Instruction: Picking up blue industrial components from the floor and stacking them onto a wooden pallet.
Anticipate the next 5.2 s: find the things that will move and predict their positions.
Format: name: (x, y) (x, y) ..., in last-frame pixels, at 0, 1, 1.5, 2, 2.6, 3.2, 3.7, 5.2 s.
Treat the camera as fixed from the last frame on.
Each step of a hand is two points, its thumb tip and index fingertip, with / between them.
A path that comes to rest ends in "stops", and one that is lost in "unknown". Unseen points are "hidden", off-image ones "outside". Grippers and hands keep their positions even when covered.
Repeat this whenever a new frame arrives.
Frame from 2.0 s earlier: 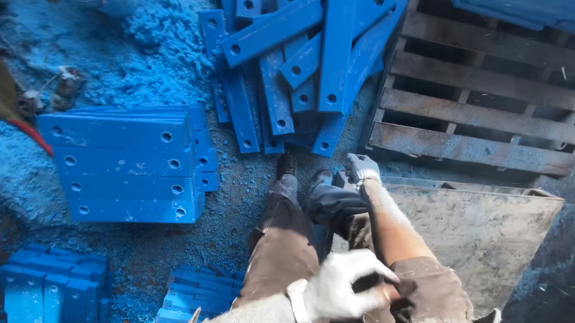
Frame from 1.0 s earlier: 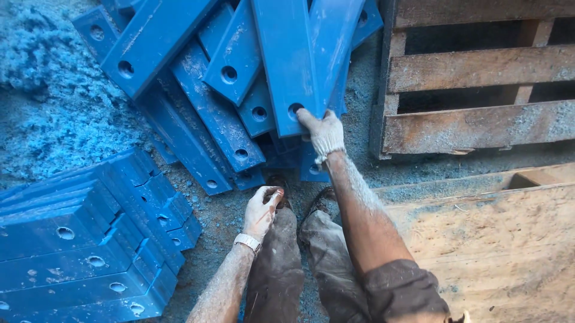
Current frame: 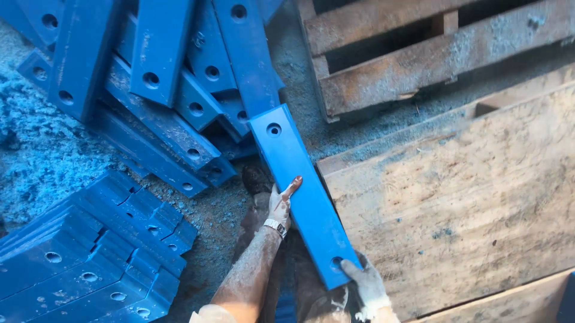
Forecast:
pair of blue plastic bars: (304, 196) (354, 195) (363, 197) stops
blue plastic bar with two holes: (249, 56) (249, 56) (260, 93) (277, 189) (370, 219) (377, 207) (369, 212) (361, 206)
blue plastic bar with two holes: (162, 45) (162, 45) (162, 45) (162, 45) (162, 45) (162, 45) (162, 45) (252, 145)
left hand: (300, 184)/(292, 180) (284, 163)/(265, 159) (286, 145)/(254, 142) (286, 267)/(267, 242) (344, 170)/(330, 136) (324, 183)/(367, 164) (308, 196)/(347, 168) (224, 224)/(198, 188)
right hand: (346, 267)/(347, 256) (398, 244)/(405, 242) (310, 223)/(316, 213) (269, 205)/(276, 201) (370, 232)/(371, 218) (368, 230)/(399, 204) (364, 232)/(389, 206) (254, 118)/(261, 125)

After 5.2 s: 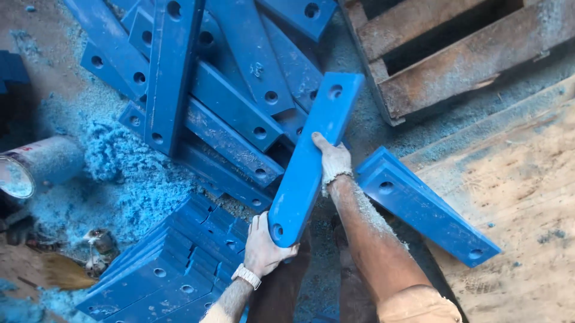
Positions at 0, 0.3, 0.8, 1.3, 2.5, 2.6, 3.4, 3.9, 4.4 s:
pair of blue plastic bars: (427, 196) (427, 196) (427, 196) (427, 196) (427, 196) (427, 196) (437, 204) (439, 216) (439, 225)
blue plastic bar with two holes: (429, 215) (429, 215) (429, 215) (429, 215) (429, 215) (429, 215) (445, 209) (458, 208) (455, 221)
blue plastic bar with two holes: (313, 161) (364, 195) (426, 225) (422, 213) (422, 213) (422, 213) (425, 208) (443, 196) (438, 212)
blue plastic bar with two holes: hidden hidden (332, 206) (285, 189) (446, 227) (447, 227) (457, 231) (497, 197) (492, 209)
left hand: (297, 244)/(269, 210) (287, 240)/(286, 194) (384, 202)/(417, 183) (305, 200)/(293, 190) (378, 168)/(381, 155) (385, 156)/(377, 150) (399, 179)/(384, 156) (438, 145)/(392, 151) (429, 161)/(395, 154)
right hand: (316, 138)/(322, 143) (393, 203)/(392, 202) (434, 255)/(423, 260) (338, 231)/(340, 232) (488, 272)/(477, 271) (500, 270)/(487, 265) (516, 260)/(497, 254) (537, 225)/(508, 232) (532, 240)/(506, 240)

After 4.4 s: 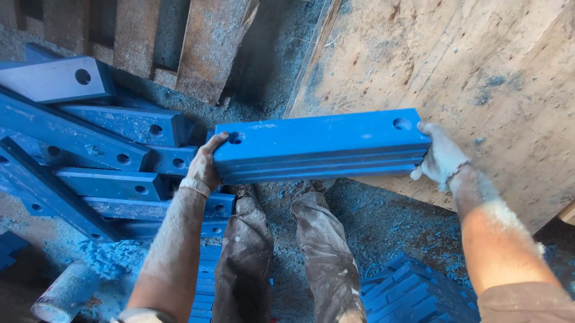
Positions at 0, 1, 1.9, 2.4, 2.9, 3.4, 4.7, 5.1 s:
blue plastic bar with two holes: (319, 136) outside hidden outside outside outside outside outside
right hand: (419, 125)/(405, 138) outside unknown

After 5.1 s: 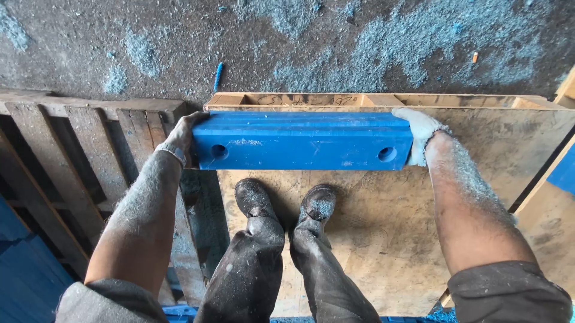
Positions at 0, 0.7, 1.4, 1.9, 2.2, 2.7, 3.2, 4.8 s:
blue plastic bar with two holes: (302, 148) (300, 145) (299, 142) (300, 146) (300, 147) (299, 148) (227, 142) (227, 142)
left hand: (206, 108)/(208, 121) (209, 113)/(212, 126) (210, 107)/(215, 121) (200, 97)/(208, 116) (198, 98)/(206, 117) (188, 96)/(201, 116) (223, 251)/(222, 254) outside
right hand: (398, 108)/(391, 118) (400, 103)/(386, 116) (398, 101)/(392, 110) (406, 102)/(396, 110) (412, 100)/(399, 113) (419, 101)/(401, 121) (365, 247)/(373, 258) outside

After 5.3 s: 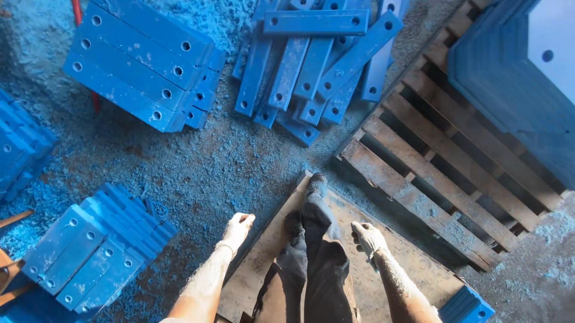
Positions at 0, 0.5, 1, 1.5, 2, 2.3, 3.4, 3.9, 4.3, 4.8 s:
blue plastic bar with two holes: (287, 72) (287, 72) (287, 72) (287, 72) (283, 86) (277, 151) (337, 282) stops
blue plastic bar with two holes: (314, 65) (314, 65) (314, 65) (314, 65) (314, 65) (314, 65) (314, 65) (309, 68) (292, 148) (337, 243)
left hand: (255, 218)/(251, 218) (288, 179)/(285, 180) (273, 150)/(271, 153) (247, 161)/(246, 164) (252, 144)/(251, 149) (273, 151)/(265, 161) (276, 140)/(273, 143) (275, 105)/(277, 115) (299, 142)/(291, 139) (323, 213)/(325, 208)
right hand: (351, 224)/(354, 231) (344, 171)/(345, 178) (328, 151)/(330, 160) (281, 100)/(293, 108) (277, 116)/(284, 122) (278, 180)/(280, 182) (310, 125)/(310, 130) (302, 93)/(303, 100) (279, 181)/(280, 181) (321, 229)/(316, 228)

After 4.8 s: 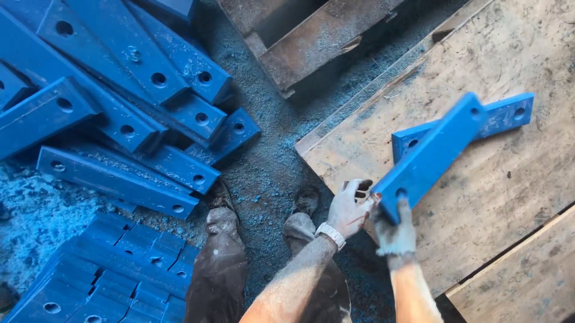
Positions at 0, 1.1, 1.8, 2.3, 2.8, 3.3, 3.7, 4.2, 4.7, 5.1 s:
blue plastic bar with two holes: (429, 157) hidden (496, 84) stops
blue plastic bar with two holes: (130, 49) (162, 54) (324, 172) (486, 160) (492, 129) stops
blue plastic bar with two holes: (135, 83) (135, 83) (135, 83) (135, 83) (135, 83) (155, 83) (156, 91) (153, 107) (258, 188) (415, 195)
left hand: (378, 194)/(369, 180) (214, 217)/(218, 214) (332, 198)/(305, 175) (371, 249)/(364, 235) (262, 232)/(263, 230) (206, 209)/(213, 206) (202, 198)/(209, 195) (192, 189)/(198, 188) (267, 189)/(251, 194) (435, 220)/(394, 192)
right hand: (402, 195)/(395, 197) (148, 106)/(174, 72) (342, 257)/(329, 236) (450, 195)/(439, 195) (255, 181)/(268, 155) (189, 144)/(209, 105) (181, 131)/(207, 114) (175, 156)/(195, 146) (291, 245)/(297, 231) (392, 269)/(385, 271)

